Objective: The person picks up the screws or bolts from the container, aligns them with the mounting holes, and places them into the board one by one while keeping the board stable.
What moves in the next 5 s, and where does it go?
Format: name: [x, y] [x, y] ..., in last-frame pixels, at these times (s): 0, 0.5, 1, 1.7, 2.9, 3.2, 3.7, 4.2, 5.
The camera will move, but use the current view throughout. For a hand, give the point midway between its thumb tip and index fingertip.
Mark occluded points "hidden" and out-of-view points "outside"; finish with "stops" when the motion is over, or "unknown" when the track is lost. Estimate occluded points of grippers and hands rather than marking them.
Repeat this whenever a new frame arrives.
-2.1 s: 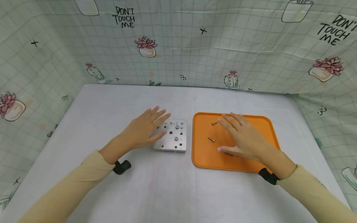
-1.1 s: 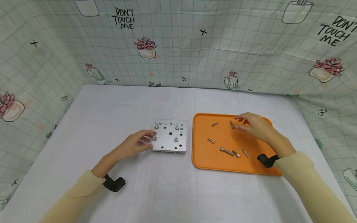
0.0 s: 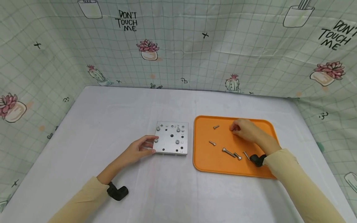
short thick silver bolt: hidden hidden [212, 124] [185, 127] stops
long thick silver bolt: [229, 152] [229, 152] [229, 152] [229, 152] [229, 152] [229, 152] [229, 152] [226, 151] [218, 141]
right hand: [232, 130] [231, 127] [212, 123] [185, 125] [192, 122] [209, 124] [223, 142] [223, 150] [218, 141]

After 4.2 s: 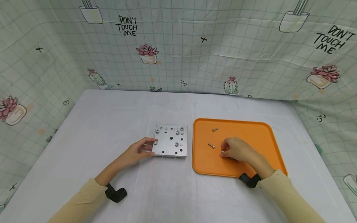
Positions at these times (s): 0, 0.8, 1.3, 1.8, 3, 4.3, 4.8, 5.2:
long thick silver bolt: [224, 153] [216, 143] [195, 134] [182, 136] stops
right hand: [222, 152] [216, 143] [195, 135] [183, 135] [183, 139] [222, 132] [238, 142] [241, 153]

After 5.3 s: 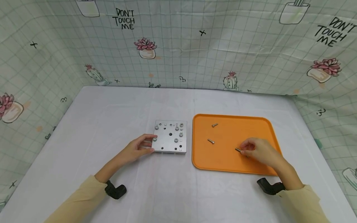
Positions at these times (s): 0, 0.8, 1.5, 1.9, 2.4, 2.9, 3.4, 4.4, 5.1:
medium thick silver bolt: [239, 151] [239, 151] [238, 152] [237, 149] [218, 140] [188, 142] [180, 143] stops
right hand: [240, 150] [240, 153] [240, 153] [238, 149] [219, 140] [189, 142] [181, 144] [181, 145] [197, 135]

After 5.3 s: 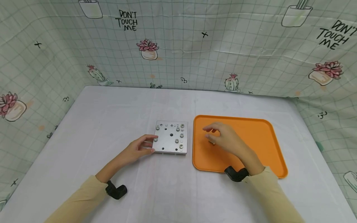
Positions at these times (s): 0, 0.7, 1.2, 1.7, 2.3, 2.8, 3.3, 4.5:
long thin silver screw: [248, 152] [248, 152] hidden hidden [231, 138] [206, 134] [183, 130] [166, 127]
right hand: [206, 133] [237, 138] [244, 149] [243, 149] [232, 137] [207, 135] [187, 130] [167, 126]

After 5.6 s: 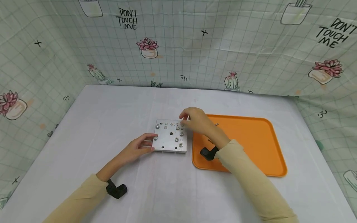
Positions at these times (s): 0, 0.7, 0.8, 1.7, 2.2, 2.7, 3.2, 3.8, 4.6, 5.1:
small thin silver screw: [210, 141] [210, 141] [210, 141] [210, 141] [211, 141] [210, 141] [209, 138] [196, 137] [179, 143] [177, 146]
right hand: [182, 121] [211, 122] [213, 122] [214, 142] [214, 143] [214, 141] [212, 137] [201, 136] [183, 143] [181, 145]

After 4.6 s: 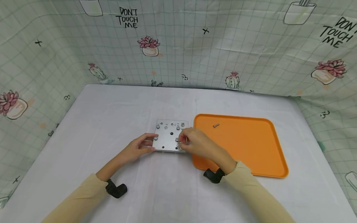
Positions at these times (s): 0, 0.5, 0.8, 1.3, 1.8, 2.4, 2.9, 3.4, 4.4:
right hand: [183, 143] [181, 145] [181, 145] [179, 146] [187, 136] [213, 121] [214, 125] [214, 127] [211, 125]

